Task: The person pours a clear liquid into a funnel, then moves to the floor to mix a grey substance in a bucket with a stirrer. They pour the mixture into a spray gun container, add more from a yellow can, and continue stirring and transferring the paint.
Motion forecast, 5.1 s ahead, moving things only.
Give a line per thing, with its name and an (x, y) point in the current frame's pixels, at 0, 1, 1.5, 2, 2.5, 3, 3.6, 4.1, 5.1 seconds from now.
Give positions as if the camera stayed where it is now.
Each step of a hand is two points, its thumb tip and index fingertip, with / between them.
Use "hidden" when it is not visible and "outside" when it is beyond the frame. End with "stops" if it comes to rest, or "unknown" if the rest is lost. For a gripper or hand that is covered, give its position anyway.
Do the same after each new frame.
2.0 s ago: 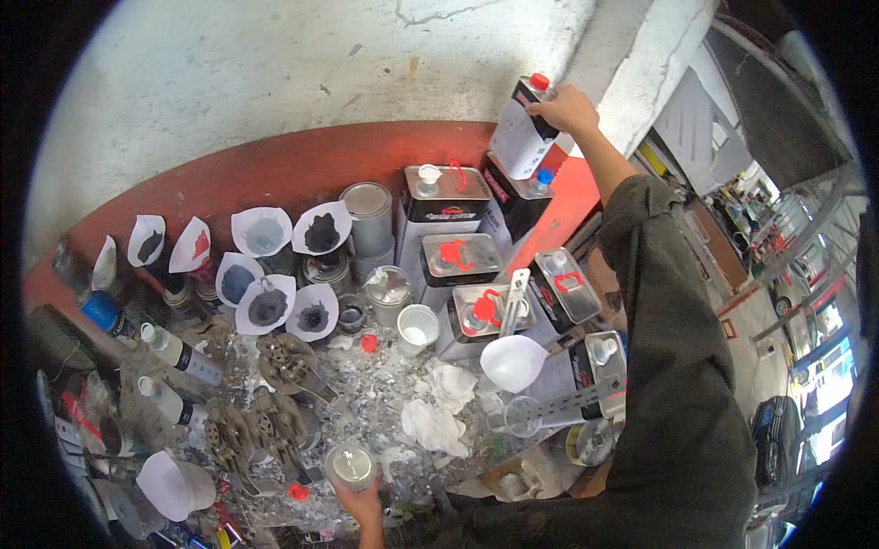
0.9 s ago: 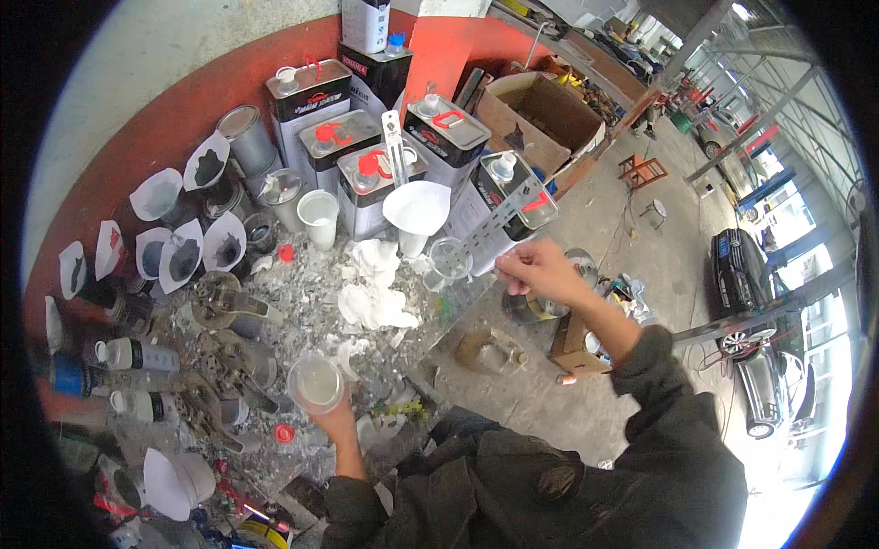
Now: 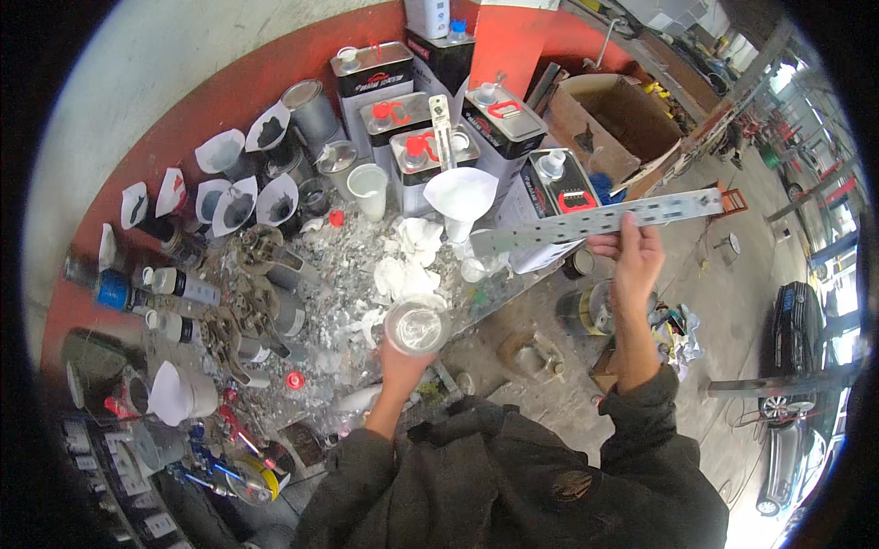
clear plastic mixing cup: (416, 328) (452, 326) (462, 340) (459, 332) (464, 337) (450, 342) (449, 343) (451, 352) (397, 458)
perforated metal mixing stick: (597, 221) (527, 320) (516, 297) (530, 308) (509, 287) (510, 313) (506, 316) (491, 305) (393, 385)
left hand: (440, 345)/(406, 311) (475, 347)/(441, 307) (481, 361)/(452, 312) (475, 357)/(449, 314) (482, 359)/(446, 316) (464, 361)/(431, 317) (470, 365)/(434, 323) (472, 370)/(435, 326) (421, 465)/(376, 437)
right hand: (628, 215)/(618, 215) (496, 340)/(477, 311) (491, 331)/(475, 304) (509, 332)/(483, 310) (485, 315)/(474, 285) (489, 333)/(463, 309) (484, 342)/(462, 311) (472, 335)/(455, 306) (415, 456)/(384, 424)

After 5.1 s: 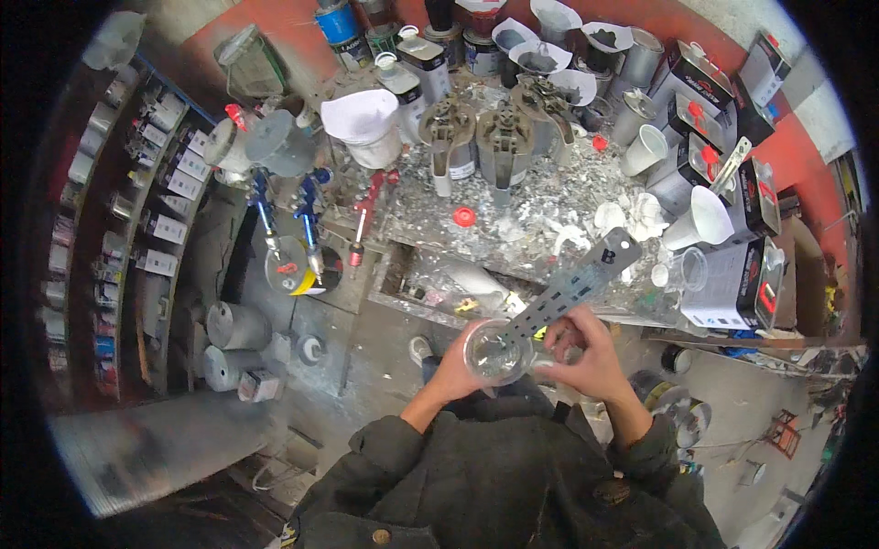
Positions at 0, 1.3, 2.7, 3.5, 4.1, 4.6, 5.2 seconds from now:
clear plastic mixing cup: (497, 353) (314, 127) (297, 145) (295, 141) (294, 134) (293, 133) (295, 127)
perforated metal mixing stick: (566, 291) outside (439, 10) stops
left hand: (509, 377)/(498, 320) (337, 148)/(307, 118) (309, 167)/(285, 139) (298, 165)/(277, 131) (291, 157)/(272, 121) (287, 160)/(270, 116) (284, 158)/(273, 107)
right hand: (541, 361)/(551, 311) outside outside outside outside outside outside

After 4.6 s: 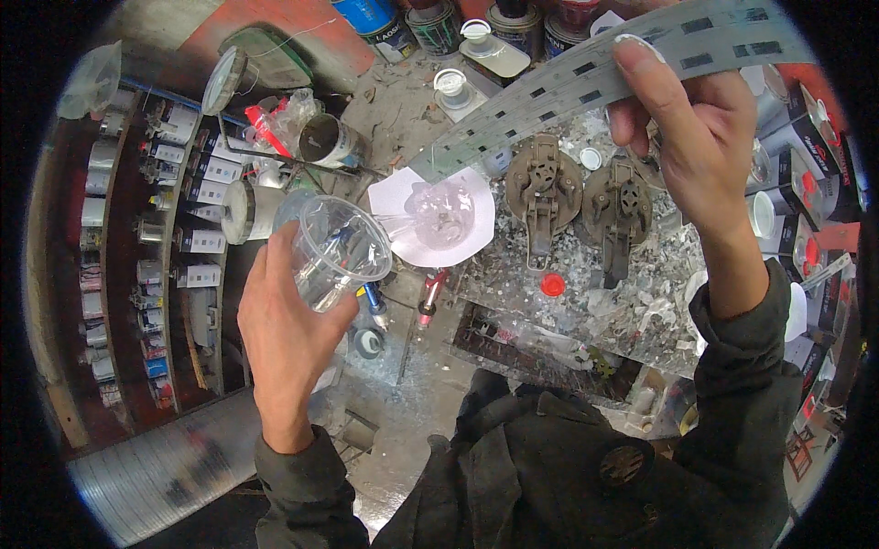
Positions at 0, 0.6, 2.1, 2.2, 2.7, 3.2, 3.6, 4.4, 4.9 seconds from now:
clear plastic mixing cup: (336, 250) (339, 239) (366, 203) (362, 206) (358, 205) (365, 206) (349, 229) (539, 401) (677, 292)
perforated metal mixing stick: (591, 78) (597, 79) (637, 96) (634, 99) (654, 108) (680, 120) (635, 153) (678, 432) (746, 257)
left hand: (338, 293)/(295, 227) (333, 290)/(295, 215) (300, 217)/(345, 152) (298, 220)/(341, 154) (294, 220)/(337, 151) (290, 221)/(339, 150) (363, 262)/(316, 190) (541, 386)/(561, 328) (658, 305)/(639, 255)
right hand: (633, 56)/(603, 32) (624, 59)/(604, 29) (611, 91)/(580, 33) (612, 93)/(581, 33) (623, 98)/(594, 37) (644, 102)/(617, 44) (643, 121)/(628, 76) (681, 401)/(686, 375) (724, 236)/(723, 257)

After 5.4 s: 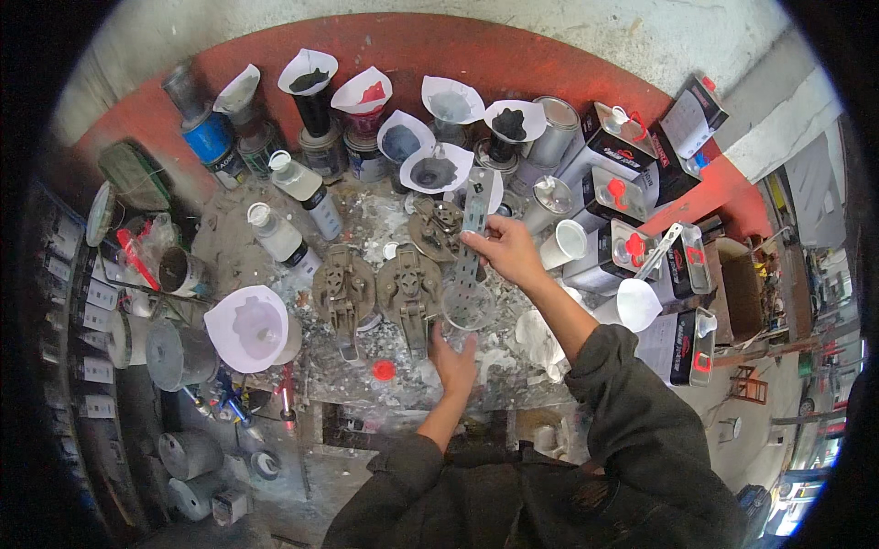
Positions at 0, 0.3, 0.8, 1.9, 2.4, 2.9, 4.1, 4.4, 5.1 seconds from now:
perforated metal mixing stick: (472, 240) (478, 234) (473, 222) stops
pale lilac paper filter funnel: (249, 328) (249, 328) (249, 328) (339, 287) (477, 296) (470, 303) stops
round beige spray cup lid: (100, 213) (100, 213) (100, 213) (100, 213) (100, 213) (103, 211) (275, 312) (271, 324) (278, 314)
left hand: (473, 337)/(438, 321) (470, 384)/(450, 361) (345, 420)/(349, 414) (304, 418)/(307, 414) (201, 406)/(199, 398) (117, 216)/(82, 215) (303, 406)/(261, 376) (323, 383)/(304, 367) (320, 377)/(310, 364)
right hand: (465, 238)/(472, 243) (481, 240)/(488, 231) (325, 346)/(313, 327) (384, 355)/(387, 343) (517, 351)/(532, 324) (484, 357)/(492, 332) (289, 353)/(256, 273) (311, 337)/(238, 315) (320, 328)/(245, 335)

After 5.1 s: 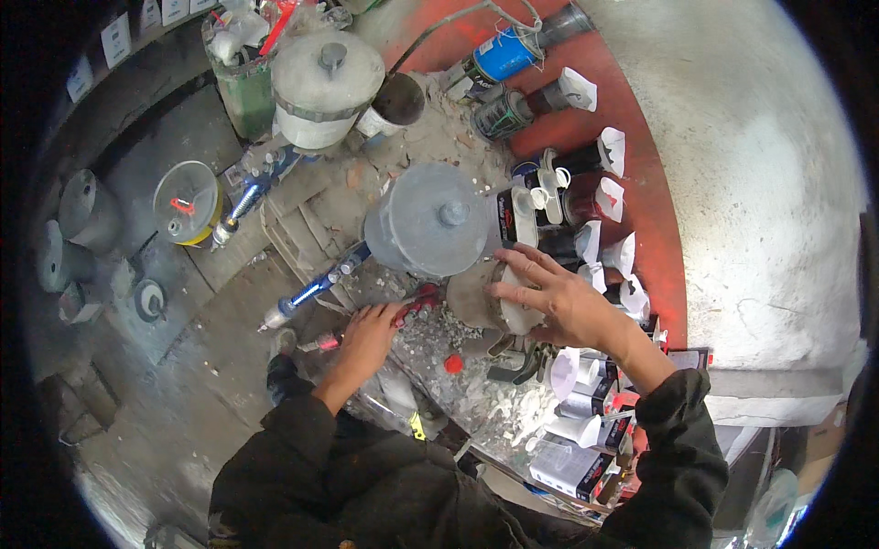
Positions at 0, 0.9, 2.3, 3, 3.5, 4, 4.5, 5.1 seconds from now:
blue spray gun with grey cup: (343, 268) (343, 268) (317, 242) (495, 445) (531, 484) (499, 508) (506, 496) (545, 501)
round grey spray cup lid: (438, 218) (438, 218) (394, 175) (624, 449) (607, 487) (652, 541) (637, 508) (560, 458)
left hand: (397, 326)/(397, 307) (405, 319)/(390, 313) (296, 261)/(285, 264) (408, 450)/(428, 431) (558, 519)/(599, 502) (535, 521)/(563, 506) (590, 487)/(600, 464) (505, 397)/(496, 407)
right hand: (540, 333)/(493, 283) (469, 297)/(533, 252) (463, 434)/(467, 424) (431, 451)/(462, 388) (491, 473)/(511, 452) (454, 497)/(483, 480) (473, 482)/(493, 476) (512, 504)/(524, 498)

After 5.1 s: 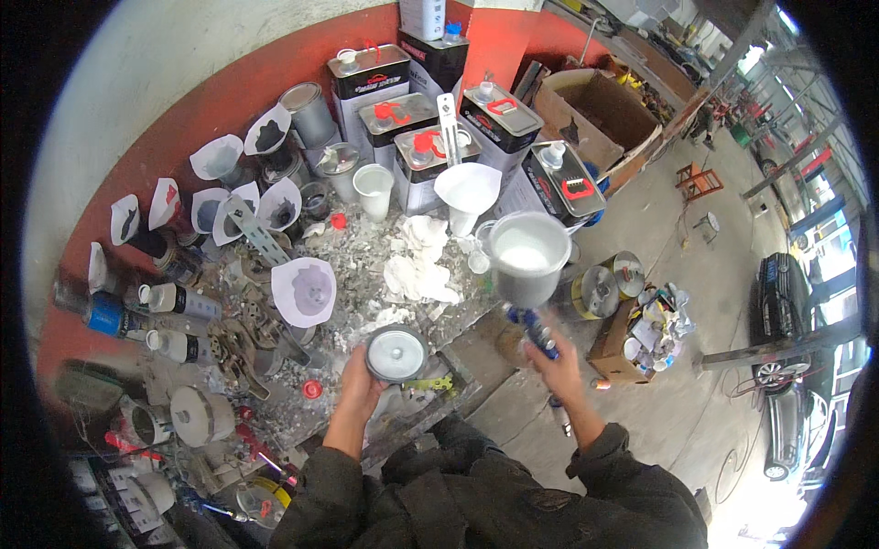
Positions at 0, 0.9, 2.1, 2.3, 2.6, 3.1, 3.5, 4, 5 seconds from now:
blue spray gun with grey cup: (533, 321) (562, 240) (558, 238) (563, 237) (569, 239) (577, 239) (582, 233) (583, 204) (532, 142)
right hand: (530, 349)/(538, 319) (566, 280)/(573, 246) (563, 276)/(569, 238) (568, 275)/(573, 239) (573, 277)/(578, 239) (581, 277)/(583, 238) (589, 274)/(591, 235) (603, 234)/(590, 196) (572, 177)/(538, 150)

